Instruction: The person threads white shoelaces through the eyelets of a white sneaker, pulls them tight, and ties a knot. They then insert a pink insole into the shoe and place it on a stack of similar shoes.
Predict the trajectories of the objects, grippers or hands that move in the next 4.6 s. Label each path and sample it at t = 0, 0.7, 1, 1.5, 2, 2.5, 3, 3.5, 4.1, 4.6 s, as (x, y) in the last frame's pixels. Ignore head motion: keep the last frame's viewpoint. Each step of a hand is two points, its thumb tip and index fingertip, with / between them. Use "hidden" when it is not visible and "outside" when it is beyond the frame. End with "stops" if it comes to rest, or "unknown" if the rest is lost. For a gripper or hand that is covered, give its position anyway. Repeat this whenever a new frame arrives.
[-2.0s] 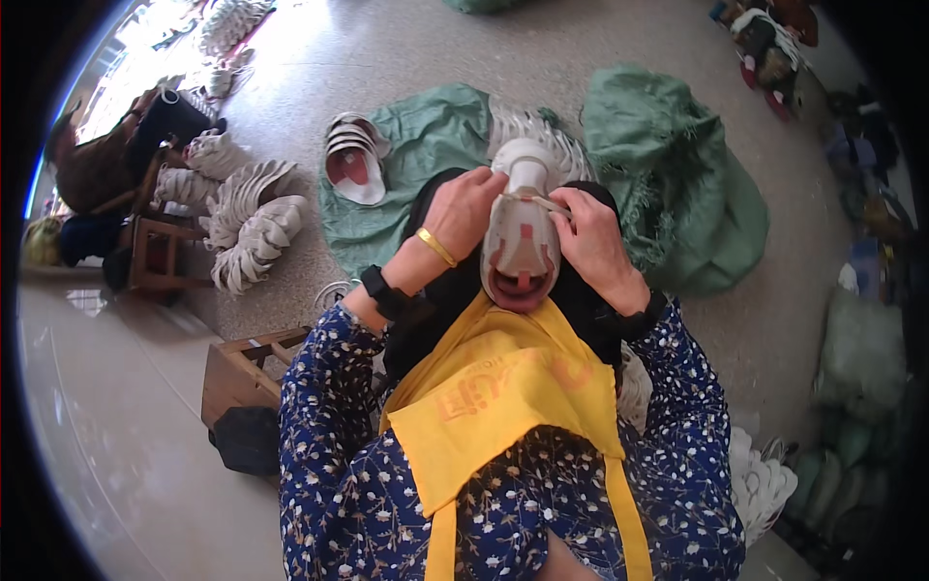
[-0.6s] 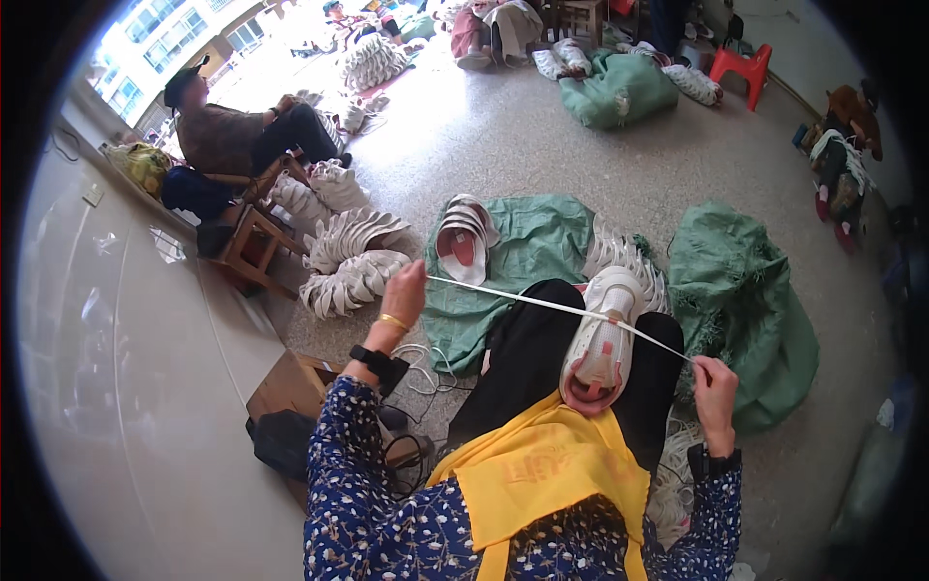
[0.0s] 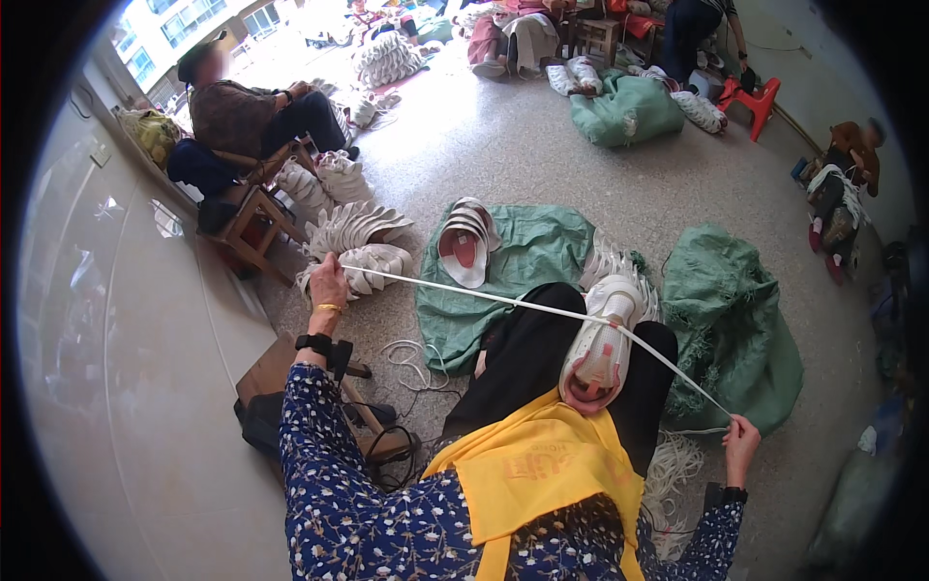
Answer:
white shoelace: (599, 321) (607, 323) (606, 323) (611, 323) (613, 324) (612, 323) (616, 324) (615, 324) (615, 324) (622, 330)
left hand: (337, 263)/(335, 263) (316, 278)/(314, 278) (323, 281)/(320, 280) (326, 278)/(323, 277) (294, 266)/(291, 265) (294, 267)/(292, 268) (297, 253)/(293, 255) (306, 241)/(303, 242) (523, 345)/(517, 348) (584, 338)/(579, 335)
right hand: (735, 417)/(732, 414) (764, 435)/(761, 430) (775, 450)/(772, 445) (774, 475)/(773, 471) (782, 450)/(777, 453) (790, 426)/(785, 430) (790, 429)/(786, 433) (797, 427)/(792, 430) (668, 406)/(662, 404) (651, 364)/(651, 342)

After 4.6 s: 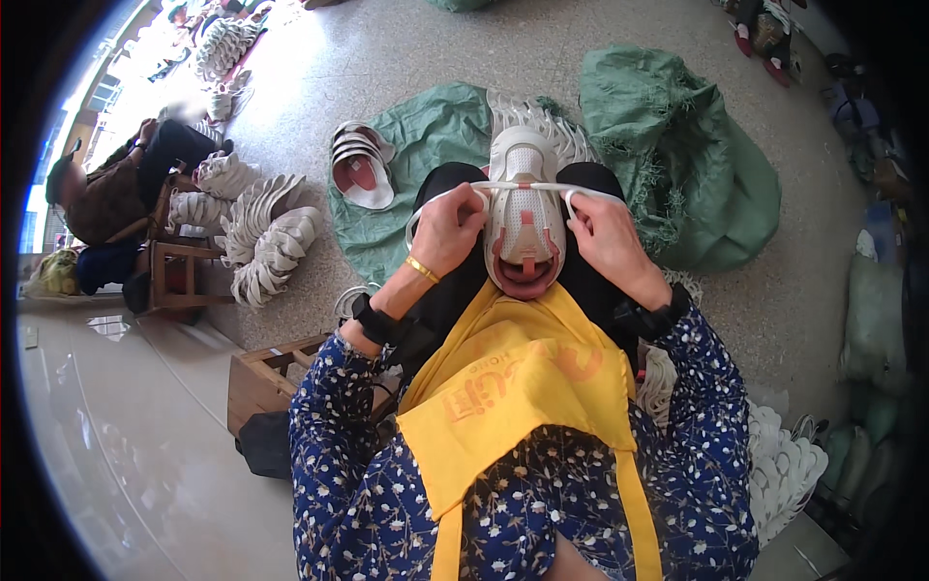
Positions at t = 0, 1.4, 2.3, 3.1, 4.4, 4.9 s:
white and pink sneaker: (524, 214) (536, 225) (542, 224) (541, 219) (529, 216) (533, 211)
left hand: (481, 213)/(474, 212) (504, 189)/(496, 190) (516, 194)/(508, 191) (515, 191)/(502, 182) (530, 205)/(504, 181) (533, 201)/(503, 181)
right hand: (575, 213)/(565, 187) (555, 192)/(558, 182) (557, 191)/(563, 185) (554, 186)/(561, 184) (552, 200)/(554, 194) (552, 204)/(544, 198)

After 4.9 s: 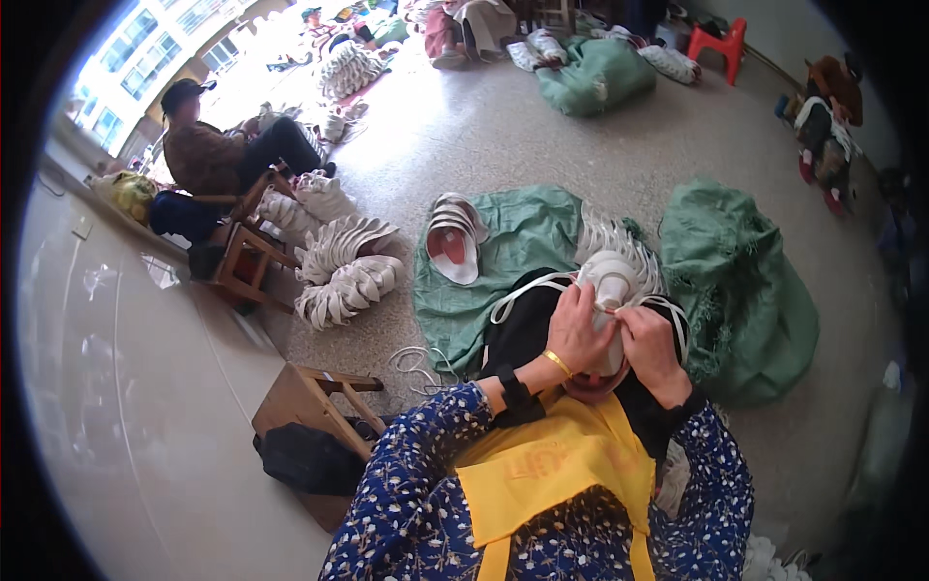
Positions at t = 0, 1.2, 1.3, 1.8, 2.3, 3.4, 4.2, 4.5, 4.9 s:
white and pink sneaker: (604, 322) (598, 328) (597, 329) (599, 327) (600, 326) (599, 328) (618, 338) stops
white shoelace: (607, 309) (602, 303) (600, 303) (601, 302) (600, 304) (601, 306) (639, 306) stops
left hand: (610, 317)/(591, 295) (595, 323)/(590, 302) (592, 318)/(588, 299) (587, 316)/(589, 299) (589, 313)/(588, 297) (587, 308)/(588, 296) (634, 286)/(630, 287) (648, 283)/(645, 287) (638, 275)/(635, 281)
right hand: (625, 324)/(620, 317) (614, 331)/(612, 325) (608, 328)/(610, 325) (598, 315)/(598, 312) (599, 314)/(603, 312) (612, 325)/(617, 322) (663, 278)/(659, 274) (667, 256)/(660, 250) (664, 247)/(652, 247)

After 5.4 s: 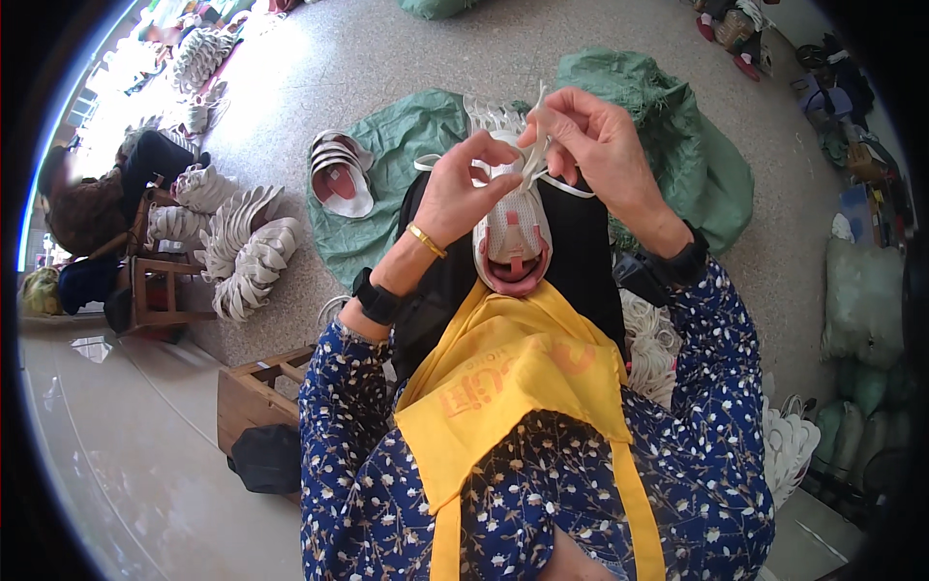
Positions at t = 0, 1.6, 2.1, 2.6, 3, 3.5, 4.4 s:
white shoelace: (528, 168) (522, 177) (531, 174) (522, 191) (508, 210) (506, 193) (511, 193)
left hand: (519, 180)/(510, 161) (478, 179)/(474, 168) (513, 171)/(504, 166) (505, 208)/(488, 203) (393, 256)/(381, 259) (449, 198)/(440, 192) (495, 181)/(491, 190)

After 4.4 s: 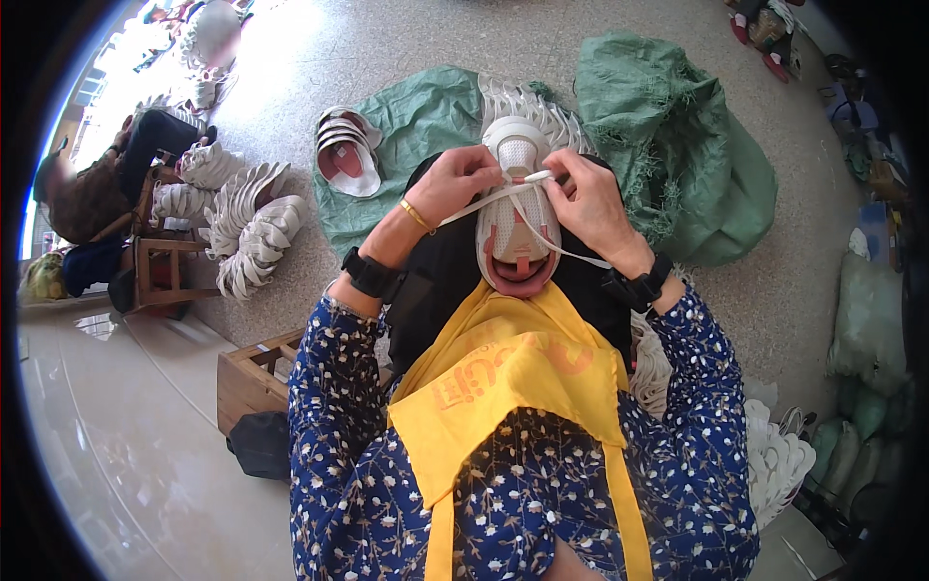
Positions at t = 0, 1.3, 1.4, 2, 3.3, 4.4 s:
left hand: (501, 173)/(496, 182) (490, 169)/(486, 160) (489, 169)/(486, 160) (481, 170)/(475, 159) (502, 192)/(491, 186) (454, 205)/(443, 203)
right hand: (551, 176)/(555, 170) (553, 175)/(557, 171) (553, 175)/(557, 171) (554, 173)/(563, 169) (598, 234)/(607, 229) (532, 207)/(541, 196)

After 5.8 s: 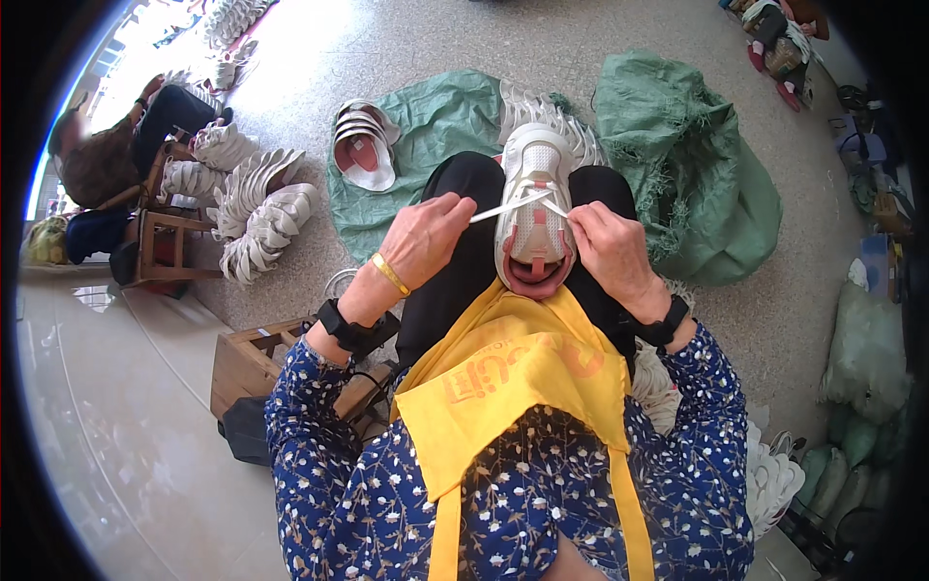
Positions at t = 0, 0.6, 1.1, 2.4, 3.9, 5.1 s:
left hand: (464, 223)/(461, 216) (406, 231)/(397, 225) (298, 232)/(293, 232) (222, 248)/(218, 248) (235, 243)/(232, 240) (447, 291)/(437, 290)
right hand: (578, 222)/(579, 219) (651, 229)/(652, 225) (704, 253)/(706, 251) (763, 264)/(761, 261) (759, 272)/(758, 271) (630, 260)/(626, 265)

